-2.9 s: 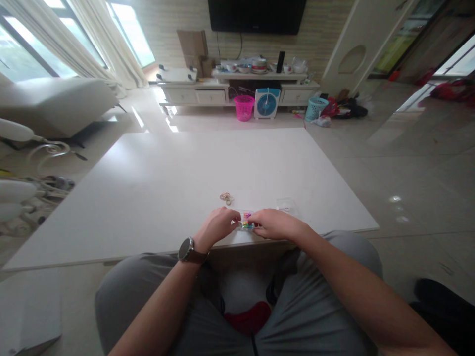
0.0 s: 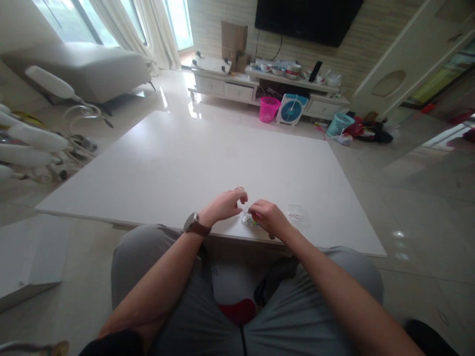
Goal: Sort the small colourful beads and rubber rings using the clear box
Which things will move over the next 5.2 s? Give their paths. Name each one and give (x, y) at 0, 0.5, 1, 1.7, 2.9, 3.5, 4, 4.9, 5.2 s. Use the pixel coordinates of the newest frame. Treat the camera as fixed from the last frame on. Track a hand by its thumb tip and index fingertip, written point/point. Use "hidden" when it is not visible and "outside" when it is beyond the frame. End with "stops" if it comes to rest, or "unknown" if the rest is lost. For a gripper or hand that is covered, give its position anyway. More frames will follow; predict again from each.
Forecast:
clear plastic box with colourful beads: (249, 218) hidden hidden hidden (256, 217) stops
left hand: (240, 208)/(246, 206) (240, 205)/(245, 204) (241, 206)/(245, 205) (242, 207)/(245, 207) (245, 214)/(239, 217) (246, 212)/(239, 216) (241, 206)/(234, 215) (237, 197)/(242, 194) (240, 198)/(244, 198)
right hand: (253, 213)/(250, 217) (249, 216)/(250, 222) (248, 217)/(248, 222) (248, 216)/(248, 220) (256, 214)/(256, 216) (259, 214)/(262, 217) (256, 228)/(259, 224) (257, 222)/(258, 224) (257, 218)/(258, 221)

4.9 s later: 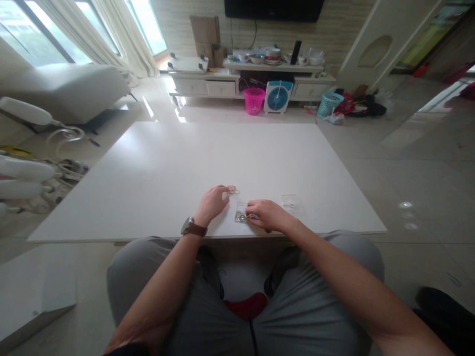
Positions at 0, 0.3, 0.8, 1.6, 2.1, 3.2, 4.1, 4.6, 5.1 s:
left hand: (228, 197)/(232, 192) (230, 197)/(234, 197) (237, 212)/(240, 214) (230, 208)/(232, 210) (239, 209)/(240, 213) (231, 202)/(233, 206) (230, 195)/(233, 195) (229, 197)/(229, 198) (231, 193)/(233, 195)
right hand: (250, 218)/(251, 220) (249, 214)/(251, 217) (250, 213)/(251, 215) (247, 222)/(247, 223) (249, 213)/(250, 215) (247, 218)/(246, 217) stops

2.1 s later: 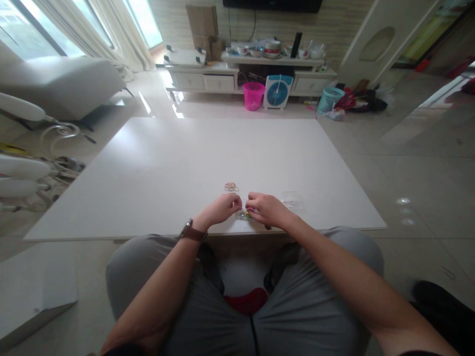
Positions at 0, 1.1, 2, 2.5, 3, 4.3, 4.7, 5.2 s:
red rubber ring: hidden hidden hidden hidden hidden (233, 194) (243, 199) (245, 201)
left hand: (239, 207)/(240, 210) (231, 199)/(233, 203) (229, 192)/(233, 192) (228, 194)/(229, 195) (230, 190)/(232, 192) (232, 194)/(233, 195) (244, 201)/(242, 201) (246, 203)/(244, 204)
right hand: (249, 210)/(250, 212) (247, 215)/(246, 215) (247, 216)/(244, 209) (248, 213)/(246, 211) (247, 212)/(246, 211) (247, 212)/(247, 213) (244, 204)/(244, 201) (248, 203)/(249, 205)

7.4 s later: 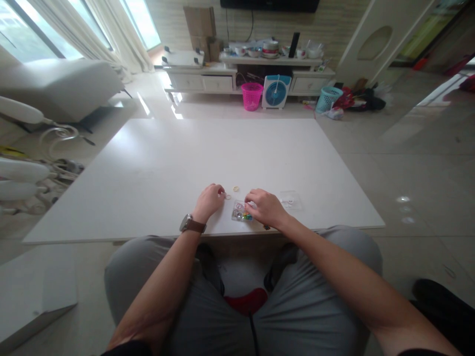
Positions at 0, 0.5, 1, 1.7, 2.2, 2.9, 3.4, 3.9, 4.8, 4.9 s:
red rubber ring: hidden (224, 195) (227, 194) (240, 204) (239, 205) hidden hidden hidden hidden hidden
left hand: (223, 195)/(224, 195) (222, 195)/(223, 197) (229, 190)/(230, 191) (239, 203)/(241, 206) (237, 203)/(242, 205) (231, 196)/(235, 198) (221, 195)/(223, 196) (218, 204)/(223, 203) (219, 205)/(220, 208) (219, 206)/(220, 209)
right hand: (246, 205)/(247, 207) (246, 205)/(248, 207) (247, 205)/(248, 207) (246, 205)/(247, 206) (246, 205)/(247, 206) (243, 210)/(242, 208) stops

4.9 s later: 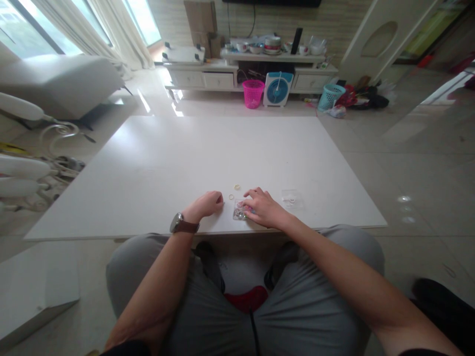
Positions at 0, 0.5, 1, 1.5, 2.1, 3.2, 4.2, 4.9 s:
dark rubber ring: (222, 205) (222, 207) (222, 205) (238, 203) hidden hidden hidden hidden
left hand: (220, 204)/(220, 207) (219, 205)/(220, 208) (218, 204)/(220, 208) (237, 199)/(238, 200) (230, 194)/(232, 197) (229, 196)/(230, 199) (236, 199)/(239, 200) (230, 194)/(234, 193)

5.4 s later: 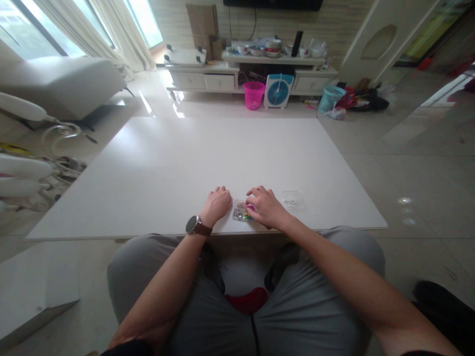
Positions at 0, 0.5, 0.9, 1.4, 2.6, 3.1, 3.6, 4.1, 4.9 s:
left hand: (230, 198)/(229, 201) (237, 198)/(236, 201) (239, 202)/(239, 205) (236, 199)/(238, 203) (234, 198)/(237, 202) (234, 197)/(236, 201) (234, 198)/(237, 202) (241, 204)/(244, 205) (239, 218)/(248, 203)
right hand: (246, 208)/(247, 208) (246, 207)/(247, 207) (246, 207)/(247, 207) (243, 215)/(241, 213) (242, 222)/(242, 221) (242, 213)/(242, 213) (243, 213)/(240, 210) (253, 201)/(254, 200) (291, 210)/(276, 193)

